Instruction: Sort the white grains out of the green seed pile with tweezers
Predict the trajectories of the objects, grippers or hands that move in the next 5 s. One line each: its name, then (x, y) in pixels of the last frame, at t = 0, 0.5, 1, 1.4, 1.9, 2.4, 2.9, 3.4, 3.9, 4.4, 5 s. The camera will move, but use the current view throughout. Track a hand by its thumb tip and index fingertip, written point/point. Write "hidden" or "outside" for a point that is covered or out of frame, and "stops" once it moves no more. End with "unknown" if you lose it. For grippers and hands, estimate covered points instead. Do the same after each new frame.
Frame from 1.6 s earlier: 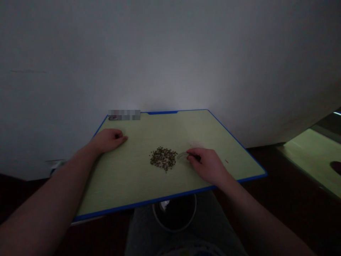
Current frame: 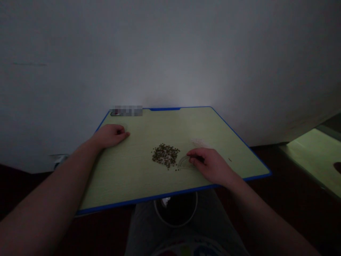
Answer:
clear plastic protractor: (186, 161) (189, 162) (187, 164) (187, 160) (184, 161) (189, 157) (192, 154) (190, 159) (176, 168) (181, 183) (188, 175)
right hand: (193, 158)/(185, 157) (196, 159)/(188, 157) (194, 161)/(187, 159) (192, 157)/(185, 155) (192, 159)/(185, 156) (196, 155)/(189, 153) (198, 152)/(193, 149) (196, 157)/(191, 154) (182, 164)/(174, 164) (186, 177)/(178, 179) (194, 173)/(189, 173)

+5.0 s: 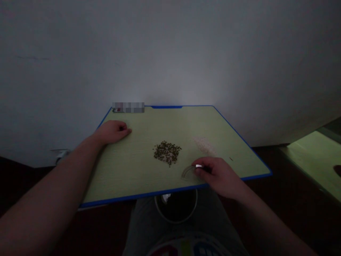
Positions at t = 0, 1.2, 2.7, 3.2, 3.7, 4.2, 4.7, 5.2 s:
clear plastic protractor: (191, 171) (177, 160) (176, 180) (187, 167) (181, 156) (177, 155) (173, 157) (174, 156)
right hand: (197, 170)/(191, 170) (183, 160)/(176, 158) (183, 173)/(174, 176) (194, 164)/(187, 164) (187, 155)/(180, 154) (182, 154)/(176, 153) (177, 155)/(171, 154) (180, 156)/(173, 154)

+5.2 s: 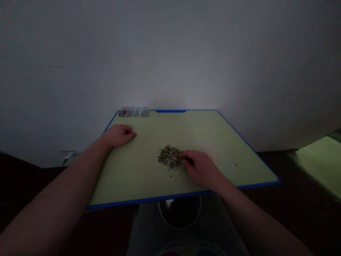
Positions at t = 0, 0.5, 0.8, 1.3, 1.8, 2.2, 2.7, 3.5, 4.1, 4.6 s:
clear plastic protractor: (180, 161) (172, 176) (178, 186) (182, 188) (170, 184) (169, 174) (183, 173) (189, 171) (189, 168) (187, 167)
right hand: (185, 161)/(179, 159) (179, 169)/(170, 170) (185, 180)/(178, 183) (189, 182)/(181, 183) (173, 202)/(165, 193) (171, 191)/(164, 180) (193, 190)/(182, 179) (201, 189)/(188, 177) (200, 178)/(188, 170) (196, 178)/(185, 171)

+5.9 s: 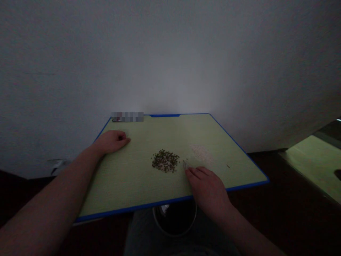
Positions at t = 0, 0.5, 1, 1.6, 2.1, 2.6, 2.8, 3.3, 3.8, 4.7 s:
clear plastic protractor: (186, 166) (193, 164) (188, 168) (191, 165) (188, 165) (187, 167) (186, 168) (190, 158) (184, 168) (182, 171)
right hand: (195, 179)/(185, 171) (201, 174)/(191, 166) (197, 178)/(187, 171) (199, 173)/(190, 167) (195, 173)/(186, 167) (195, 174)/(185, 169) (194, 176)/(185, 170) (196, 168)/(189, 161) (193, 175)/(182, 170) (192, 175)/(180, 173)

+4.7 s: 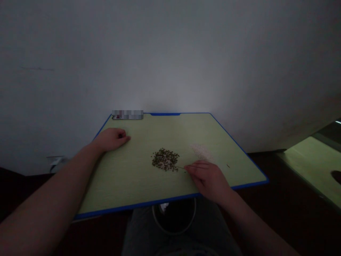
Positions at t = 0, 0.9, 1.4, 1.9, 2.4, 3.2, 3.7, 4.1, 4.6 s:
clear plastic protractor: (183, 168) (183, 175) (183, 177) (183, 176) (184, 173) (181, 176) (181, 171) (181, 172) (181, 176)
right hand: (193, 172)/(181, 170) (196, 177)/(184, 175) (194, 178)/(183, 178) (194, 177)/(184, 176) (196, 178)/(186, 175) (193, 183)/(180, 178) (193, 178)/(181, 174) (193, 178)/(180, 174) (195, 182)/(181, 177)

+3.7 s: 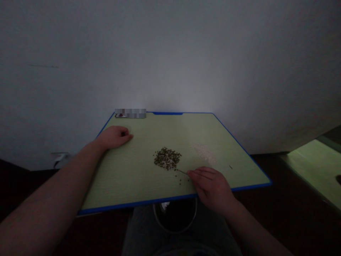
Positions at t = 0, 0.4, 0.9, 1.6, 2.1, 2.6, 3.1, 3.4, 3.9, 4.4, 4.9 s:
clear plastic protractor: (184, 172) (184, 173) (184, 177) (183, 173) (182, 170) (193, 155) (197, 157) (191, 167) (178, 186) (181, 190) (179, 183)
right hand: (197, 179)/(184, 175) (196, 179)/(183, 175) (198, 184)/(184, 179) (192, 182)/(183, 176) (190, 180)/(180, 174) (195, 161)/(189, 156) (203, 159)/(198, 156) (198, 166)/(191, 163) (181, 180)/(173, 179) (185, 185)/(179, 186) (191, 194)/(180, 187)

